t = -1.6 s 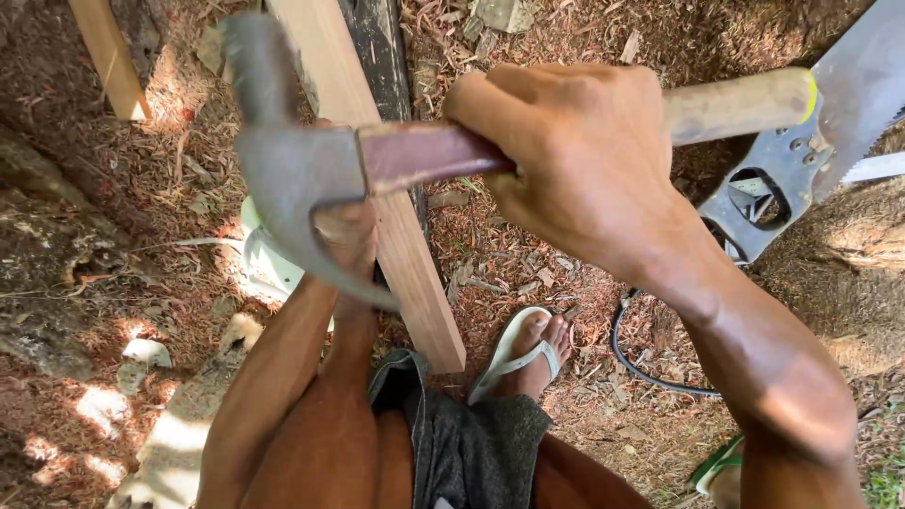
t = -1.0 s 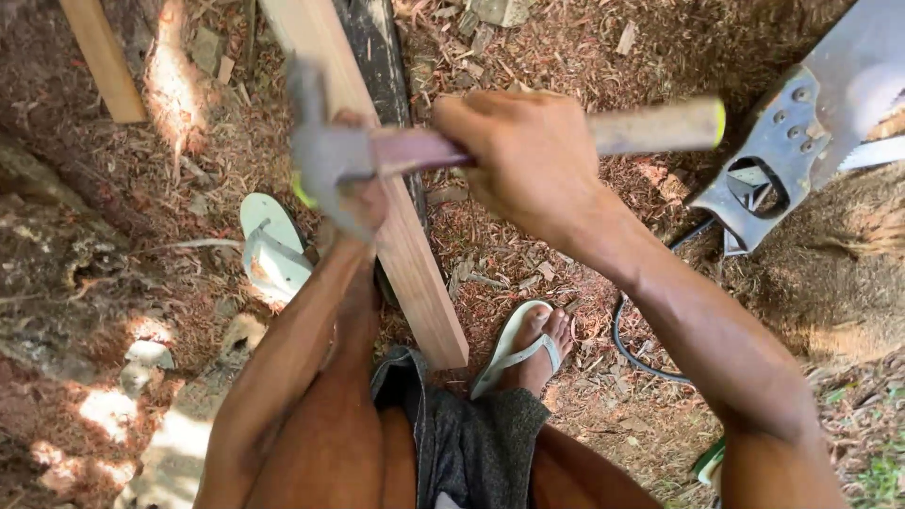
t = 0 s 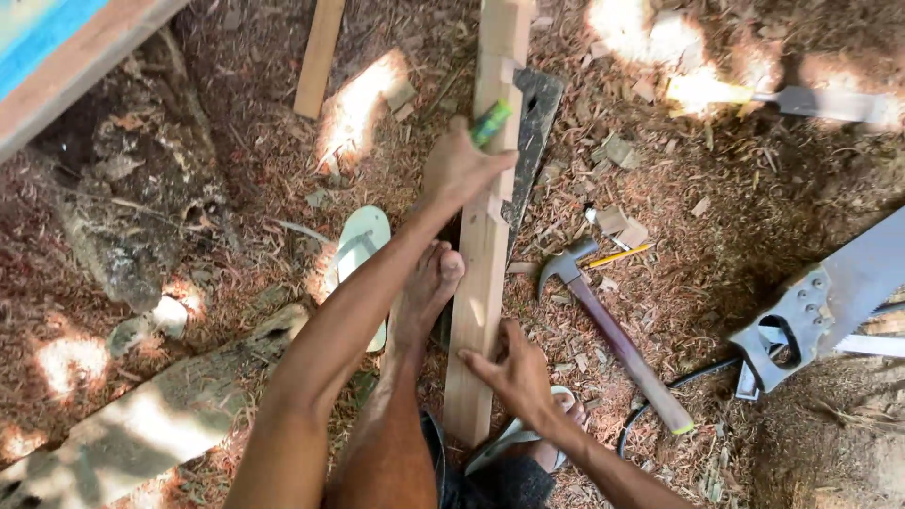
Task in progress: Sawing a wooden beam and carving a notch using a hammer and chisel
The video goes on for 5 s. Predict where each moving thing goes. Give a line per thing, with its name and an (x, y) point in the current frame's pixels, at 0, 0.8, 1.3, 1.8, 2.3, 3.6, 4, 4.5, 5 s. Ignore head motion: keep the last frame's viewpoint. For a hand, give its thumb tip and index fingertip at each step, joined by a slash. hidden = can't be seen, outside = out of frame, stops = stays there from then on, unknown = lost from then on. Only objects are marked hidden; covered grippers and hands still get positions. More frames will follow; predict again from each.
claw hammer with maroon and tan handle: (608, 328) (608, 328) (611, 320) (627, 330) (642, 331) (701, 190) (651, 197) (668, 185) (634, 192)
green-handled chisel: (481, 134) (481, 134) (460, 113) (483, 152) (449, 168) (493, 169) (483, 166) (470, 161) (464, 171)
notched wooden beam: (491, 163) (520, 145) (534, 125) stops
left hand: (524, 159)/(477, 133) (505, 146)/(490, 137) (485, 125)/(471, 98) (511, 153)/(505, 149) (489, 139)/(479, 167) (535, 177)/(529, 142) (481, 162)/(511, 154) (508, 143)/(489, 163) (497, 170)/(479, 150)
right hand: (462, 358)/(488, 324) (472, 307)/(514, 293) (564, 292)/(583, 290) (589, 309)/(600, 302) (612, 312)/(613, 323) (676, 170)/(646, 160) (612, 182)/(620, 188) (651, 173)/(637, 164) (617, 159)/(608, 177)

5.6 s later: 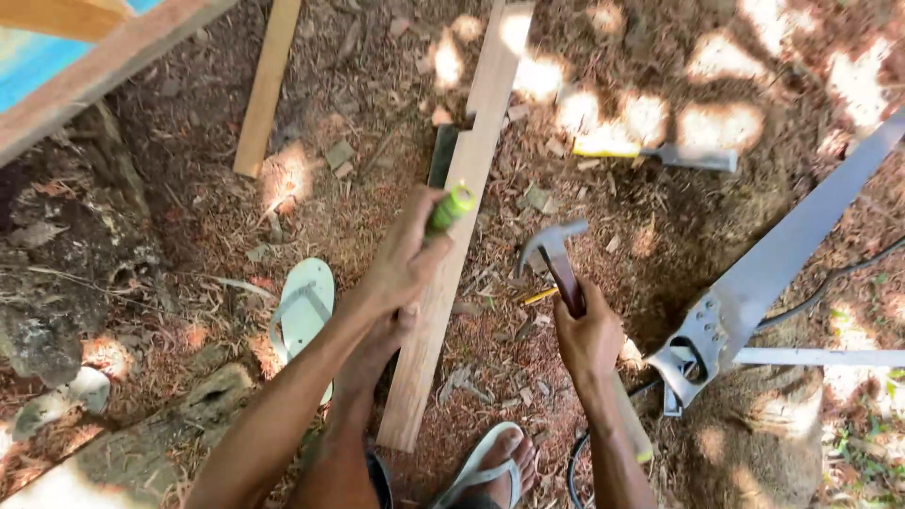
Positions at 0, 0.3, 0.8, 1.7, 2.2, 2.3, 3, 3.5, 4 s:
claw hammer with maroon and tan handle: (587, 325) (596, 338) (581, 324) (595, 344) (600, 324) (598, 311) (527, 240) (520, 266) (526, 235)
green-handled chisel: (443, 219) (429, 194) (388, 193) (379, 214) (395, 226) (393, 238) (415, 263) (419, 240) hidden
left hand: (448, 232)/(447, 202) (446, 197)/(423, 157) (419, 193)/(405, 176) (408, 190)/(402, 209) (429, 208)/(417, 225) (431, 221)/(420, 238) (441, 259)/(433, 238) (451, 235)/(438, 234) (449, 228)/(430, 228)
right hand: (556, 301)/(568, 286) (580, 305)/(587, 294) (538, 289)/(559, 296) (566, 324)/(579, 328) (570, 321)/(580, 317) (566, 313)/(578, 302) (504, 225)/(504, 227) (493, 236)/(507, 246) (493, 218)/(497, 225)

